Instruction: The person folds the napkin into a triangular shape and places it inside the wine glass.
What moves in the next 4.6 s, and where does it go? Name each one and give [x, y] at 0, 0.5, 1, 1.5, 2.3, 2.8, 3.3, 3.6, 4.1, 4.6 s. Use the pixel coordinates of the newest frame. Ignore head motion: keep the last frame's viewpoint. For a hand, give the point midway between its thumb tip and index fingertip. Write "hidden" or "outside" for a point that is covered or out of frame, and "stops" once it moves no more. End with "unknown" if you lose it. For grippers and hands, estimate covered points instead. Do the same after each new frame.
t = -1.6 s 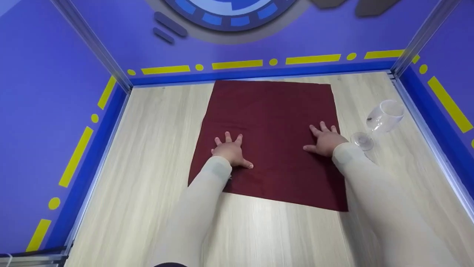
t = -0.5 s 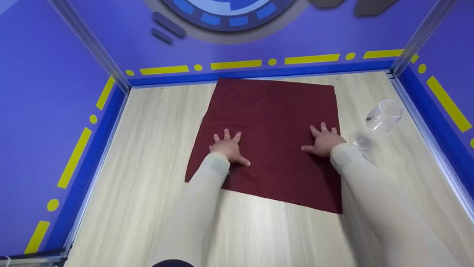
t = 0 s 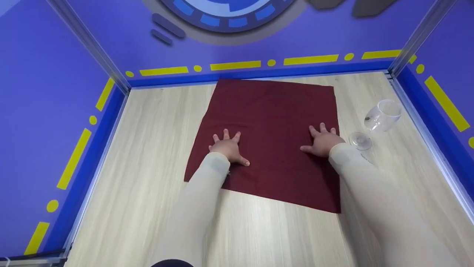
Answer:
right hand: [308, 139] [312, 140] [312, 140] [313, 154] [321, 167] [321, 166] [324, 170] [325, 171] [325, 172] [324, 165]

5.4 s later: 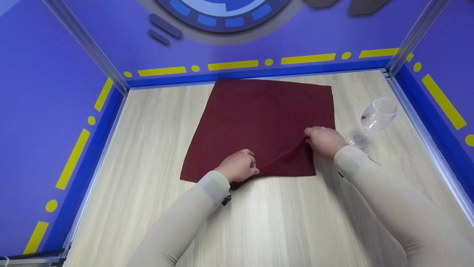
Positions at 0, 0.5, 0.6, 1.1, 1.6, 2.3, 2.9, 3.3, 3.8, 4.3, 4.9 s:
left hand: [257, 176] [250, 169] [248, 169] [254, 165] [261, 171] [262, 175] [262, 172] [257, 166] [251, 162] [256, 158] [253, 158]
right hand: [309, 144] [306, 140] [306, 142] [303, 152] [303, 154] [300, 156] [300, 155] [301, 150] [297, 145] stops

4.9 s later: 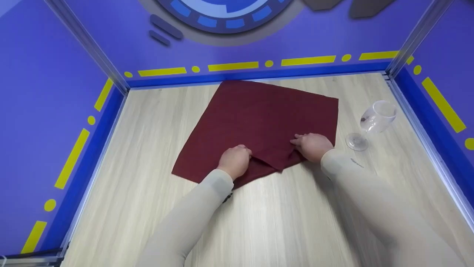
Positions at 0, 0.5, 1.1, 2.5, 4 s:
right hand: [295, 148] [296, 150] [296, 151] [297, 157] [280, 151]

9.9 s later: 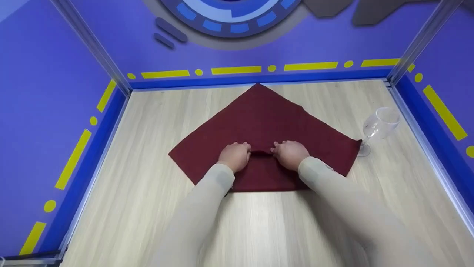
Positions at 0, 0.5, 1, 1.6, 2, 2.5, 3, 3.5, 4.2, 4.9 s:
left hand: [252, 156] [251, 158] [253, 148] [255, 148] [255, 149] [255, 150] [254, 152] [254, 153] [253, 143] [253, 146]
right hand: [275, 155] [276, 156] [272, 148] [275, 148] [276, 149] [276, 149] [276, 151] [276, 152] [274, 142] [276, 147]

